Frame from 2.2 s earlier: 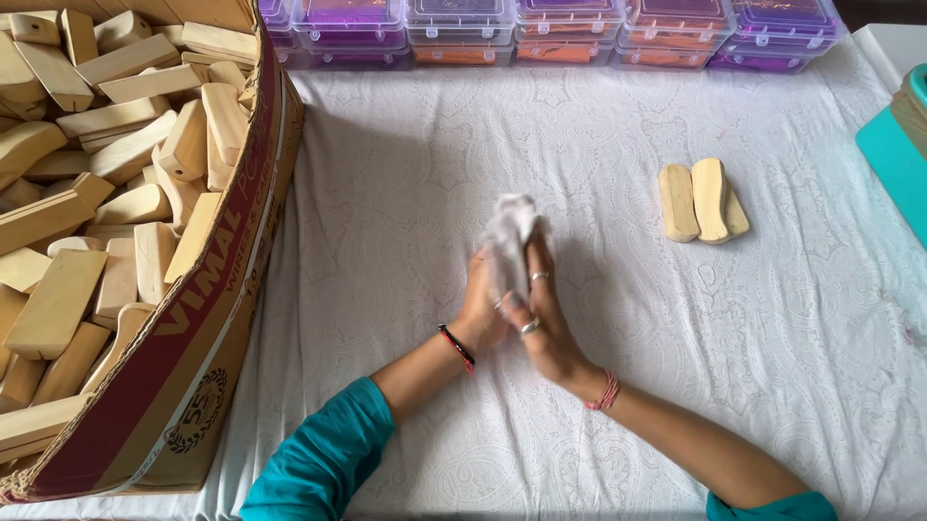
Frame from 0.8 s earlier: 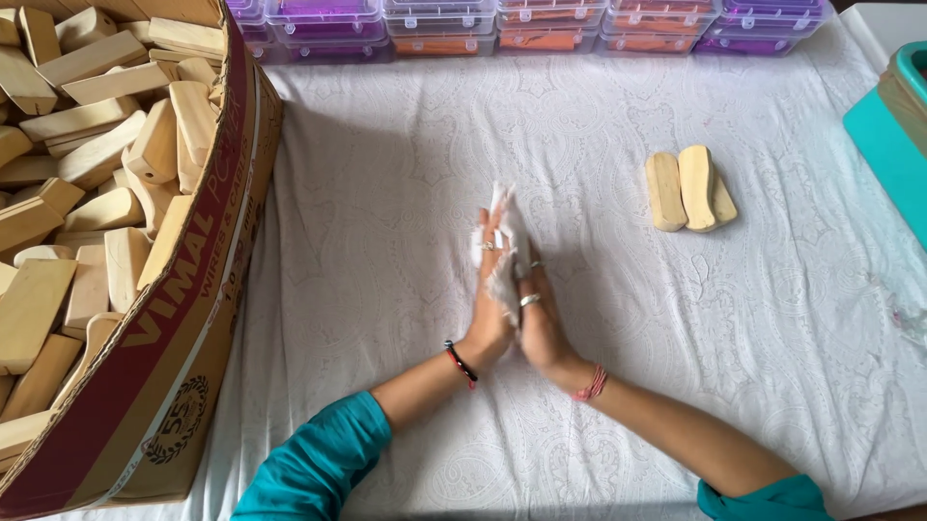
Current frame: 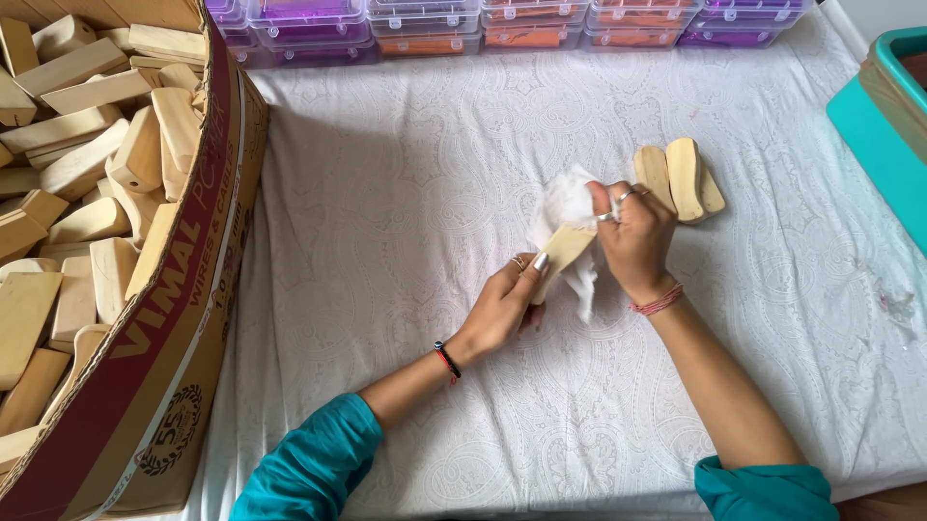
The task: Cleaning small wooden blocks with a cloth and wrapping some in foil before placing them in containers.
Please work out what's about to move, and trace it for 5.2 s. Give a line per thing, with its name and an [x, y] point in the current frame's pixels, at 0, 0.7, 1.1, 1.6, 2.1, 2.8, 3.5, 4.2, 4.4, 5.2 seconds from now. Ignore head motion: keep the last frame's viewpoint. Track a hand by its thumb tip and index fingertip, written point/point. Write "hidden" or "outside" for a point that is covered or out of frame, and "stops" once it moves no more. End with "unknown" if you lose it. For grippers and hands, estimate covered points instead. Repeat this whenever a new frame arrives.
white cloth: [569, 217] [650, 225] [666, 208] [577, 252] [550, 234] [549, 235] [560, 247] [568, 240] [559, 235] [685, 234]
pale wooden block: [562, 250] [483, 221] [477, 224] [482, 230] [474, 236] [476, 236] [457, 236] [474, 236] [463, 224] [330, 181]
pale wooden block: [685, 178] [676, 166] [661, 174] [496, 212] [488, 222] [483, 218] [487, 218] [481, 220] [462, 205] [324, 169]
pale wooden block: [708, 190] [708, 190] [708, 190] [708, 190] [708, 190] [708, 190] [708, 190] [708, 190] [708, 190] [695, 167]
left hand: [540, 263]/[552, 274] [444, 204]/[458, 207] [457, 241]/[442, 187] [468, 248]/[463, 192] [467, 246]/[461, 210] [469, 251]/[460, 206] [465, 248]/[462, 203] [465, 244]/[458, 211] [439, 233]/[430, 200] [321, 199]/[289, 176]
right hand: [598, 187]/[606, 208] [649, 189]/[672, 171] [665, 207]/[692, 196] [534, 241]/[515, 212] [528, 232]/[519, 205] [517, 228]/[513, 200] [492, 232]/[471, 215] [500, 227]/[497, 190] [530, 187]/[526, 175] [680, 177]/[717, 170]

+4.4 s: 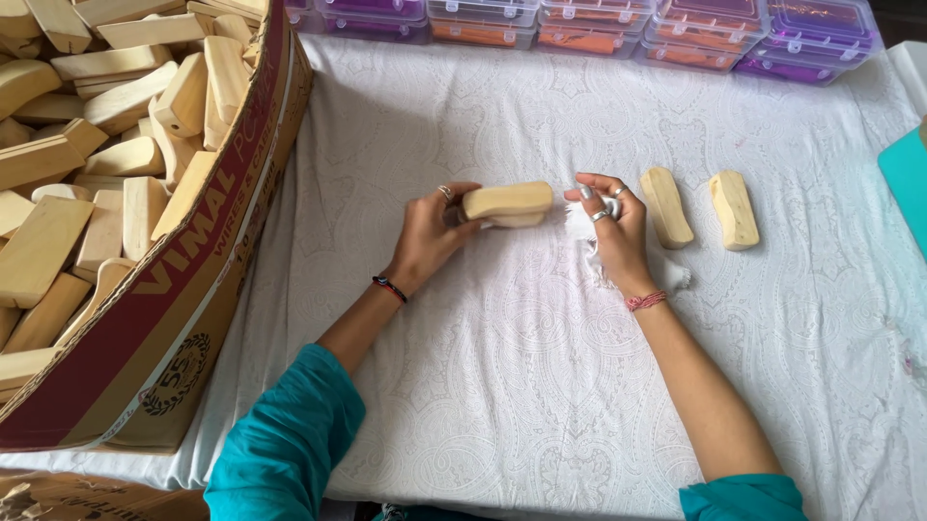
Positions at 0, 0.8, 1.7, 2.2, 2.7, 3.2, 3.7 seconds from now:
white cloth: [601, 243] [728, 263] [648, 271] [610, 270] [599, 269] [605, 267] [626, 271]
pale wooden block: [507, 217] [378, 155] [367, 166] stops
pale wooden block: [508, 198] [373, 143] [363, 151] stops
pale wooden block: [666, 205] [666, 205] [516, 265] [520, 256] [524, 256] [546, 262] [352, 227]
pale wooden block: [733, 210] [755, 196] [524, 251] [524, 240] [523, 237] [543, 249] [349, 215]
left hand: [480, 223]/[475, 188] [367, 171]/[340, 144] [509, 276]/[515, 224] [509, 263]/[512, 207] [503, 256]/[511, 218] [541, 262]/[553, 219] [350, 230]/[344, 207]
right hand: [580, 190]/[576, 178] [734, 204]/[773, 203] [535, 275]/[534, 240] [552, 255]/[548, 225] [548, 264]/[550, 228] [554, 266]/[559, 232] [581, 239]/[589, 209]

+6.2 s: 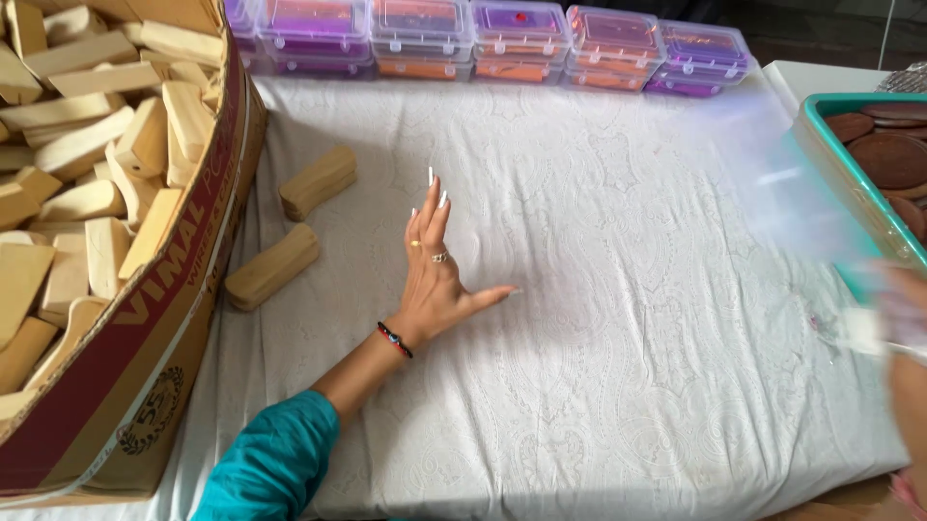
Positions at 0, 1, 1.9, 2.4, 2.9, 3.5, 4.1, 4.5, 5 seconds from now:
white cloth: [862, 330] [620, 169] [512, 258] [600, 232] [479, 241] [529, 212] [469, 277] [488, 259] [457, 249]
clear plastic hinged container: [789, 195] [505, 268] [499, 256] [515, 259] [502, 255] [498, 253] [511, 253] [506, 250] [513, 256]
left hand: [512, 281]/[456, 202] [447, 253]/[458, 232] [464, 260]/[460, 220] [475, 262]/[468, 227] [467, 254]/[464, 223] [474, 264]/[454, 207] [478, 263]/[441, 200] [464, 254]/[457, 217] [470, 265]/[445, 204]
right hand: [836, 370]/[822, 342] [652, 172]/[657, 136] [513, 259]/[500, 248] [621, 178]/[623, 184] [485, 285]/[476, 256] [528, 244]/[511, 217] [493, 310]/[466, 289] [501, 298]/[481, 279] [479, 284]/[444, 256]

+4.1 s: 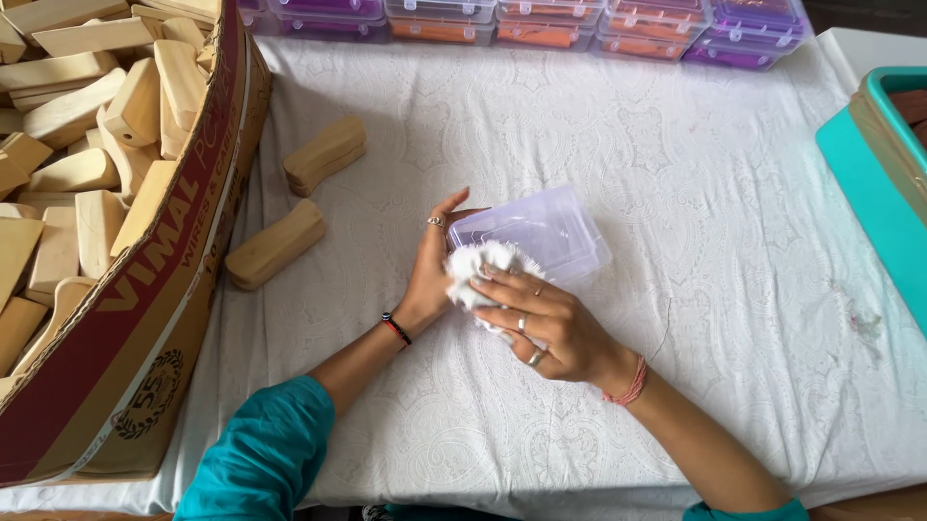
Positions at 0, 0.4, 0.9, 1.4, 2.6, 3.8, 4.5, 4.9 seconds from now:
white cloth: [485, 275] [506, 256] [473, 245] [554, 231] [505, 216] [536, 211] [494, 225] [487, 262]
clear plastic hinged container: [530, 249] [525, 245] [532, 252] [505, 255] [516, 269] [515, 267] [525, 263] [518, 238]
left hand: [495, 259]/[457, 190] [481, 248]/[474, 208] [486, 260]/[462, 194] [483, 251]/[469, 216] [439, 225]/[473, 222] [444, 221]/[476, 214] [452, 225]/[471, 210] [443, 219]/[475, 212]
right hand: [509, 311]/[481, 289] [518, 298]/[498, 277] [495, 282]/[459, 251] [559, 259]/[548, 236] [502, 250]/[504, 200] [531, 250]/[515, 230] [512, 276]/[481, 260] [490, 286]/[483, 263]

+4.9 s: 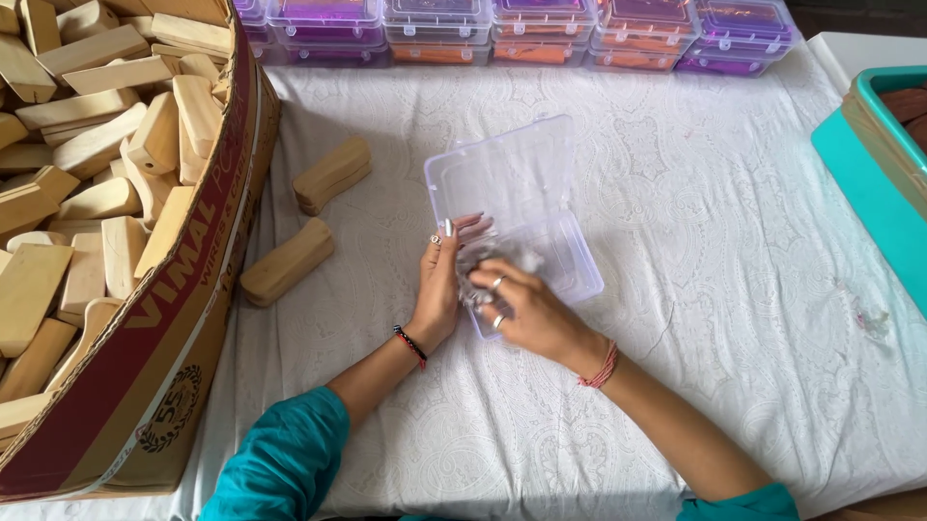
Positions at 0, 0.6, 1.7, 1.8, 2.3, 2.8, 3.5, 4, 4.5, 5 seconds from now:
white cloth: [490, 268] [480, 269] [512, 315] [566, 292] [541, 286] [495, 259] [582, 212] [571, 250] [476, 284] [654, 205]
clear plastic hinged container: [519, 243] [514, 242] [513, 247] [511, 250] [497, 236] [480, 214] [489, 220] [485, 221] [494, 215] [518, 246]
left hand: [445, 228]/[475, 220] [443, 227]/[470, 241] [443, 231]/[470, 228] [442, 231]/[471, 228] [435, 229]/[459, 227] [428, 227]/[439, 218] [435, 231]/[449, 224] [434, 228]/[443, 217] [441, 225]/[462, 212] [463, 253]/[463, 212]
right hand: [493, 290]/[485, 268] [490, 295]/[470, 286] [514, 332]/[508, 325] [559, 299]/[561, 300] [567, 302]/[537, 296] [501, 298]/[490, 286] [598, 230]/[588, 196] [590, 261]/[559, 231] [469, 334]/[468, 323] [669, 209]/[669, 190]

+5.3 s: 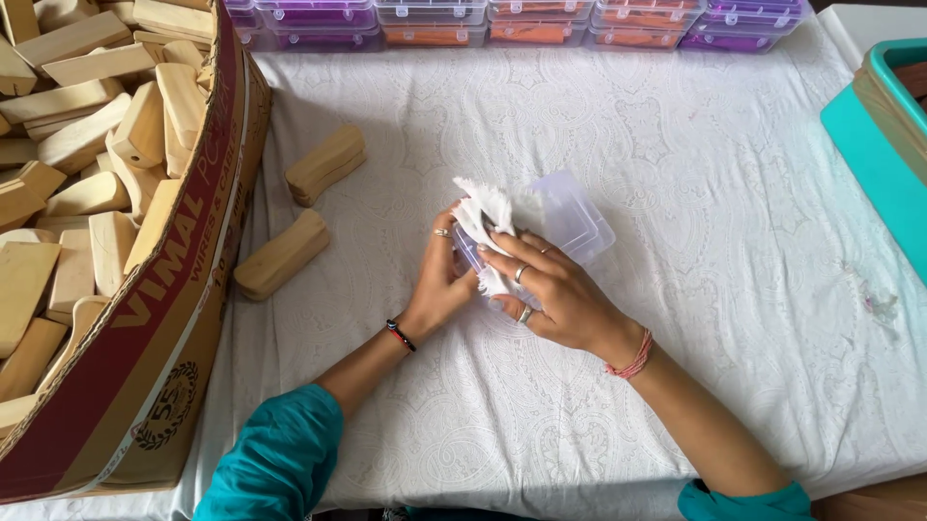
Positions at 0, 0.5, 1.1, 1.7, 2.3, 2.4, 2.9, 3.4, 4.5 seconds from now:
white cloth: [488, 232] [504, 214] [534, 217] [595, 211] [556, 281] [534, 304] [516, 296] [518, 294] [53, 346]
clear plastic hinged container: [536, 239] [547, 250] [531, 283] [532, 270] [479, 276] [448, 301] [304, 444] [318, 357] [329, 338]
left hand: [481, 273]/[478, 208] [494, 281]/[479, 236] [453, 245]/[460, 207] [454, 251]/[466, 212] [428, 313]/[390, 249] [428, 351]/[367, 287] [311, 480]/[192, 515] [370, 383]/[268, 387] outside
right hand: [507, 286]/[487, 251] [517, 283]/[494, 248] [573, 273]/[533, 236] [601, 213]/[581, 202] [527, 257]/[516, 235] [512, 276]/[497, 262] [507, 305]/[506, 286] [509, 304]/[506, 280] [486, 386]/[461, 357]

